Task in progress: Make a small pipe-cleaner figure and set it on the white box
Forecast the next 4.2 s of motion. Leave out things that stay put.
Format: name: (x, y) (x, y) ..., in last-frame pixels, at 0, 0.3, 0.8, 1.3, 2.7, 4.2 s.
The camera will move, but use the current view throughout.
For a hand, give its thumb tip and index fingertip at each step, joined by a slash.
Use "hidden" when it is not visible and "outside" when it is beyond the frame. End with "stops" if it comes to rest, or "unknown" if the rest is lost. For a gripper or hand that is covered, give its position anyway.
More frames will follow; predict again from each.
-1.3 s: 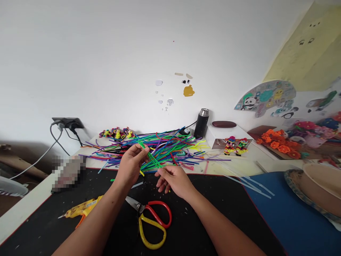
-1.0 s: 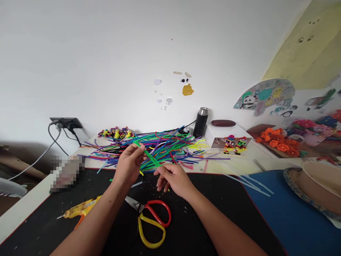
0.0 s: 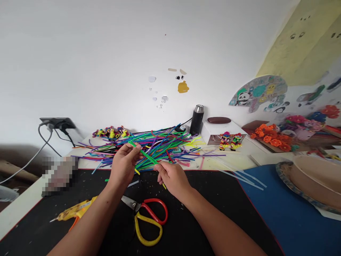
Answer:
green pipe cleaner: (145, 154) (145, 154) (145, 155) (145, 155) (155, 162) (154, 162)
left hand: (143, 146)/(135, 149) (142, 146)/(135, 149) (143, 146)/(136, 149) (143, 146)/(136, 149) (152, 153)/(148, 153) (150, 150)/(147, 149)
right hand: (155, 164)/(157, 177) (155, 166)/(160, 180) (154, 167)/(160, 180) (154, 167)/(155, 178) (156, 160)/(155, 168) (154, 162)/(154, 168)

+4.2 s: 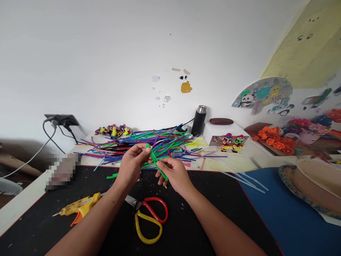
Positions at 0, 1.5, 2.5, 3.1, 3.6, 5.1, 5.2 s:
green pipe cleaner: (156, 161) (154, 154) (150, 153) (150, 150) (157, 155) (158, 158) (158, 159)
left hand: (152, 149)/(149, 148) (155, 153)/(156, 151) (149, 148)/(147, 151) (146, 145)/(145, 147) (155, 152)/(153, 155) (161, 159)/(158, 161) (161, 159)/(158, 161)
right hand: (156, 161)/(156, 167) (158, 159)/(157, 169) (160, 158)/(159, 167) (159, 159)/(158, 161) (163, 155)/(164, 163) (158, 162)/(158, 168) (157, 163)/(157, 170)

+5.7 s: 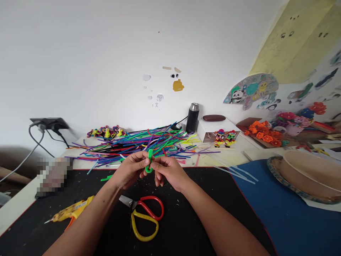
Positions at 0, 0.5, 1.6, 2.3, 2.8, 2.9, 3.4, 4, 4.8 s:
left hand: (151, 160)/(152, 160) (149, 152)/(145, 156) (156, 156)/(150, 159) (151, 154)/(149, 157) (146, 152)/(142, 156) (146, 151)/(142, 157) (148, 152)/(144, 158) (148, 151)/(144, 158) (150, 158)/(151, 159)
right hand: (151, 163)/(151, 168) (149, 161)/(151, 164) (151, 163)/(151, 172) (149, 162)/(150, 174) (149, 162)/(147, 174) (151, 160)/(147, 171) (148, 163)/(150, 175) (149, 162)/(151, 174) (150, 161)/(153, 175)

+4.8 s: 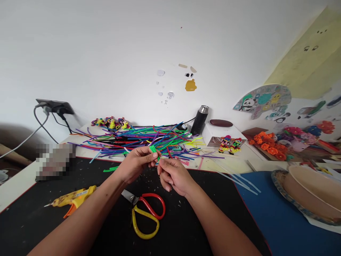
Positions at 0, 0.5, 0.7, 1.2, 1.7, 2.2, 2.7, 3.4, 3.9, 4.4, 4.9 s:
left hand: (160, 155)/(159, 157) (160, 153)/(156, 157) (155, 152)/(156, 152) (153, 150)/(150, 152) (152, 151)/(150, 151) (152, 150)/(149, 152) (151, 152)/(149, 152) (153, 151)/(154, 149) (153, 149)/(149, 152) (158, 155)/(159, 154) (158, 153)/(153, 157)
right hand: (159, 158)/(159, 173) (159, 157)/(157, 170) (158, 159)/(157, 174) (163, 156)/(158, 169) (160, 160)/(157, 171) (162, 156)/(155, 170) (160, 161)/(159, 173) (157, 159)/(152, 174) (158, 158)/(150, 170) (160, 156)/(153, 169) (160, 156)/(155, 164)

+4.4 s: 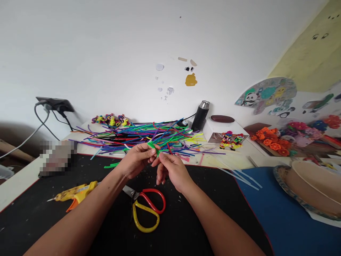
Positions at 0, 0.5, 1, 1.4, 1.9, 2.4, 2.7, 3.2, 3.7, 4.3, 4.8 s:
green pipe cleaner: (155, 149) (155, 149) (160, 154) (158, 156) (160, 152) (159, 159) (161, 160) (163, 156) (163, 154) (165, 152) (165, 152)
left hand: (158, 150)/(159, 150) (157, 148)/(152, 153) (162, 156)/(155, 160) (164, 164)/(157, 167) (164, 157)/(160, 162) (163, 164)/(160, 169) (162, 164)/(160, 169) (167, 158)/(164, 161) (166, 158)/(163, 159) (165, 152)/(162, 153) (166, 151)/(163, 152)
right hand: (160, 152)/(152, 165) (160, 151)/(155, 160) (163, 150)/(160, 161) (161, 153)/(162, 165) (164, 149)/(164, 156) (160, 157)/(155, 155) (161, 156)/(159, 157) (164, 151)/(164, 154) (165, 149)/(163, 150) (168, 145)/(165, 151) (168, 146)/(166, 151)

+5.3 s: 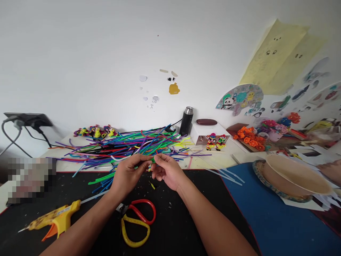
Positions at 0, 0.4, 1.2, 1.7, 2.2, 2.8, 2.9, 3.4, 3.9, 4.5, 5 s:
left hand: (151, 162)/(153, 160) (151, 160)/(151, 161) (150, 161)/(151, 162) (147, 161)/(151, 163) (152, 158)/(151, 163) (152, 158)/(150, 163) (152, 158)/(150, 162) (151, 159)/(149, 160) (150, 158)/(148, 158) (153, 165)/(152, 165) (154, 161)/(151, 168)
right hand: (154, 156)/(154, 161) (156, 153)/(154, 159) (152, 157)/(153, 162) (152, 157)/(150, 166) (153, 158)/(154, 167) (151, 160)/(151, 168) (151, 159)/(151, 167) (149, 159)/(150, 166) (154, 155)/(152, 161) stops

